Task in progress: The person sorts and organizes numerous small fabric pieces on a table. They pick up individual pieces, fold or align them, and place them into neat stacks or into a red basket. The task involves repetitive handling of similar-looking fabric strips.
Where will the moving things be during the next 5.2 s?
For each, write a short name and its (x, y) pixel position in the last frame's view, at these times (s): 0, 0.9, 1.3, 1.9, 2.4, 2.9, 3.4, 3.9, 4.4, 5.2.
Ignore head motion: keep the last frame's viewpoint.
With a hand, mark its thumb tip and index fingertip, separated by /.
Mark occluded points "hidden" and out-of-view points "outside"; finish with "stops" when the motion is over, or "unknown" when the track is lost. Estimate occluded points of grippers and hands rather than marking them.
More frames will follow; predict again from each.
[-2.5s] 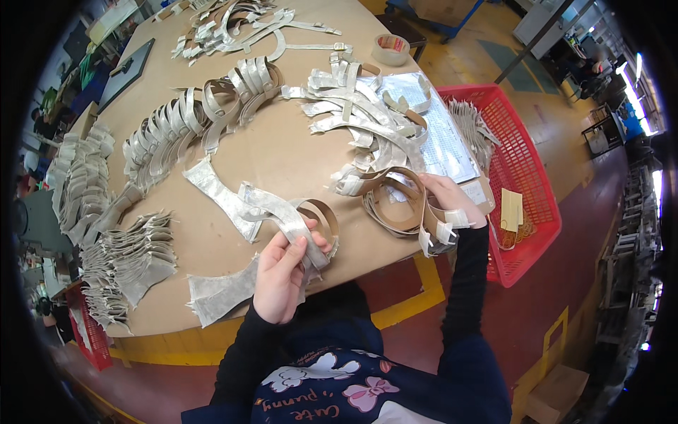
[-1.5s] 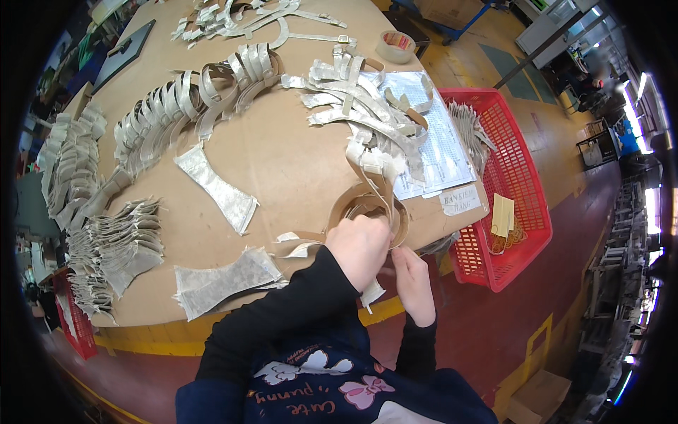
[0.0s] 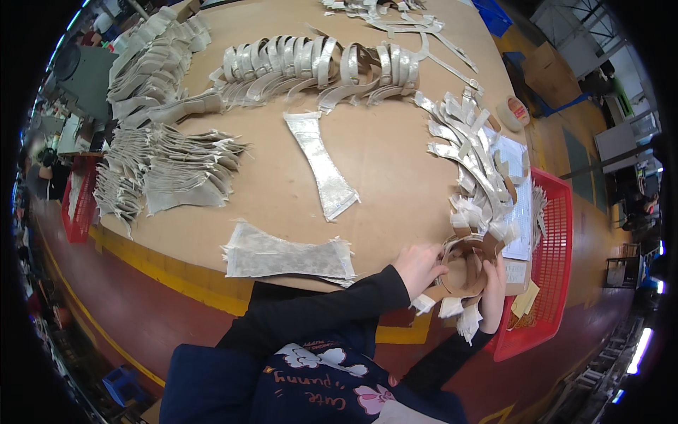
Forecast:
silver hourglass-shaped fabric piece: (321, 165) (321, 165) (318, 163) (338, 186) (338, 192) (332, 201) (336, 195) (339, 195) (339, 194) (331, 190)
silver hourglass-shaped fabric piece: hidden hidden hidden (338, 181) (330, 188) (328, 194) (335, 185) (336, 183) (336, 182) (327, 182)
left hand: (446, 268)/(440, 257) (242, 230)/(246, 212) (222, 228)/(226, 214) (274, 214)/(279, 198) (295, 209)/(309, 175) (304, 198)/(317, 183) (365, 109)/(379, 96) (349, 94)/(371, 88) (342, 93)/(359, 89) (342, 104)/(351, 98)
right hand: (487, 261)/(490, 242) (364, 246)/(360, 228) (346, 201)/(359, 183) (399, 225)/(400, 213) (372, 229)/(371, 213) (368, 233)/(367, 216) (365, 233)/(365, 217) (365, 235)/(364, 218) (366, 235)/(365, 217) (370, 238)/(366, 219)

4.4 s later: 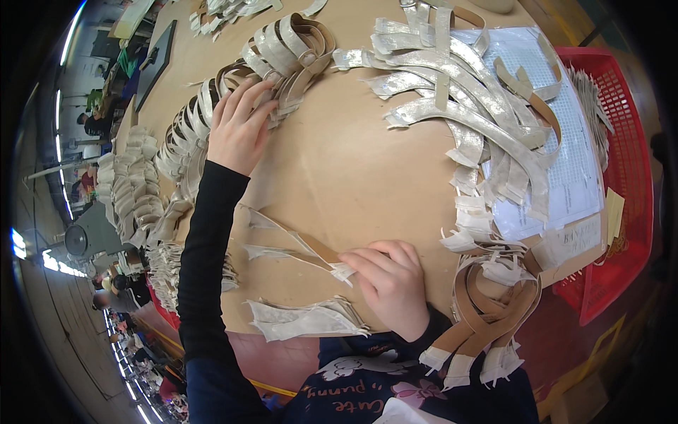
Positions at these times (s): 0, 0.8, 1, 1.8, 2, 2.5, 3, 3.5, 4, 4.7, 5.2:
silver hourglass-shaped fabric piece: (299, 257) (291, 254) (290, 254) (290, 253) (289, 253) (286, 254) (295, 248) (293, 249) (304, 262) (315, 258) (303, 253)
silver hourglass-shaped fabric piece: (298, 236) (300, 231) (300, 230) (300, 229) (300, 228) (300, 225) (313, 217) (311, 213) (312, 224) (311, 219) (304, 218)
left hand: (260, 121)/(271, 104) (271, 130)/(275, 116) (271, 129)/(276, 113) (246, 165)/(251, 149) (238, 174)/(242, 157) (246, 177)/(251, 154) (236, 193)/(235, 170) (229, 246)/(227, 229) (275, 248)/(259, 209) (261, 245)/(260, 248) (265, 228)/(263, 216)
right hand: (362, 271)/(348, 256) (371, 268)/(354, 254) (370, 268)/(356, 252) (372, 267)/(355, 253) (372, 266)/(355, 253) (373, 263)/(358, 251) (375, 251)/(380, 235) (375, 245)/(378, 226) (374, 250)/(367, 238) (388, 237)/(376, 222) (387, 254)/(369, 229)

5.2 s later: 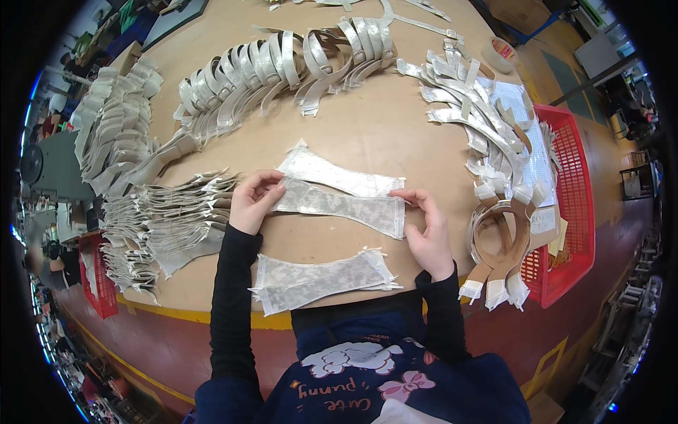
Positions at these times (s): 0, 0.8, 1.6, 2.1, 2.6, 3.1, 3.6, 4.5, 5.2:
silver hourglass-shaped fabric piece: (341, 206) (338, 205) (340, 207) (338, 208) (340, 209) (340, 209) (335, 209) (314, 198) (304, 188)
left hand: (281, 188)/(281, 176) (269, 178)/(275, 164) (275, 178)/(280, 173) (276, 179)/(280, 175) (275, 178)/(278, 173) (283, 194)/(272, 159) (272, 195)/(265, 166) (253, 184)/(256, 179) (248, 177)/(251, 171)

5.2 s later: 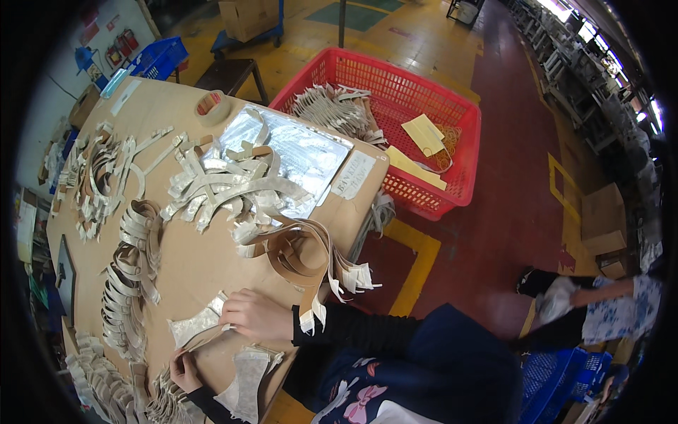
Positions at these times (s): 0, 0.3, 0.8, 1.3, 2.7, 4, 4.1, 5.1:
silver hourglass-shaped fabric piece: (203, 338) (206, 338) (215, 312) (208, 293) (218, 318) (199, 332) (200, 329) (228, 327)
left hand: (184, 355)/(182, 350) (188, 354)/(185, 351) (196, 331)/(193, 328) (190, 309)/(186, 304) (199, 348)/(200, 342) (185, 353)/(182, 344) (187, 352)/(184, 342) (220, 351)/(216, 343)
right hand: (235, 327)/(228, 324) (238, 323)/(229, 319) (246, 295)/(237, 290) (231, 290)/(225, 282) (245, 285)/(228, 261) (226, 320)/(205, 311) (228, 322)/(208, 315) (213, 344)/(208, 339)

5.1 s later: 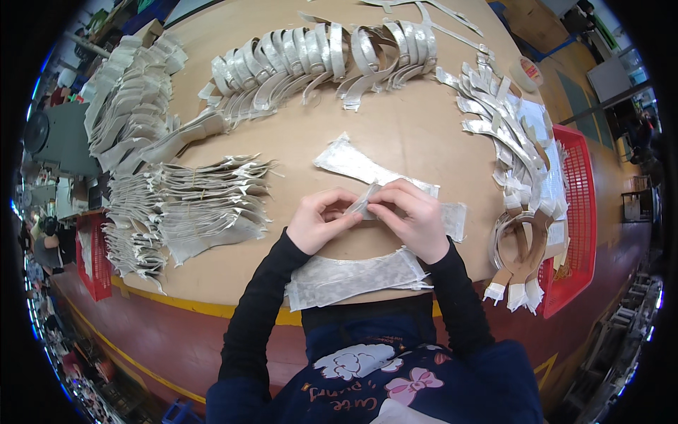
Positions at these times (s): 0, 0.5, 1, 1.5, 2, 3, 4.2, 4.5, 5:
silver hourglass-shaped fabric piece: (408, 215) (390, 199) (337, 181) (343, 193) (372, 203) (347, 195) (366, 208) (377, 177) (389, 177)
left hand: (357, 217)/(357, 205) (322, 203)/(323, 187) (293, 169)/(294, 168) (296, 177)/(296, 177) (316, 193)/(318, 194) (298, 185)/(300, 187) (312, 186)/(309, 199) (318, 168)/(323, 174) (335, 175)/(340, 170)
right hand: (374, 209)/(377, 201) (358, 203)/(361, 199) (416, 311)/(416, 306) (544, 238)/(547, 234) (545, 225)/(546, 223) (538, 221)/(544, 212) (545, 365)/(545, 355) (416, 312)/(417, 320) (359, 168)/(355, 159)

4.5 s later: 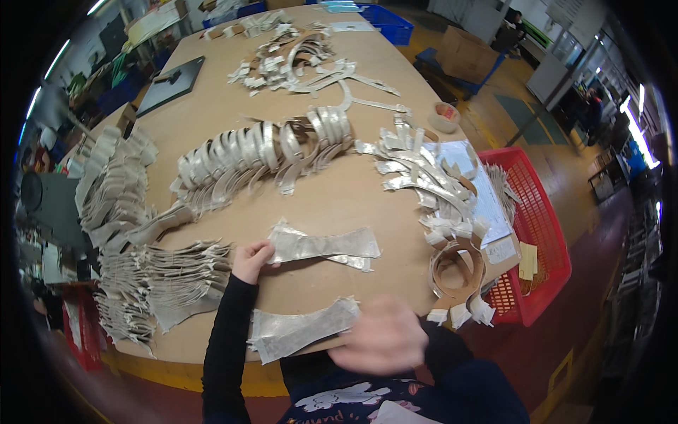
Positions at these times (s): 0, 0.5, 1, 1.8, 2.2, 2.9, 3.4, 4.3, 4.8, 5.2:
left hand: (271, 245)/(276, 250) (282, 249)/(287, 244) (284, 254)/(286, 248) (279, 252)/(282, 249) (280, 252)/(282, 247) (282, 254)/(284, 250) (257, 244)/(250, 230) (344, 235)/(344, 217) (344, 229)/(342, 210) (347, 232)/(341, 216)
right hand: (348, 340)/(341, 342) (297, 240)/(292, 233) (295, 249)/(290, 242) (292, 249)/(290, 242) (293, 249)/(290, 243) (301, 235)/(299, 229) (364, 184)/(359, 180) (369, 232)/(369, 231) (362, 236)/(364, 234) (361, 239)/(362, 237)

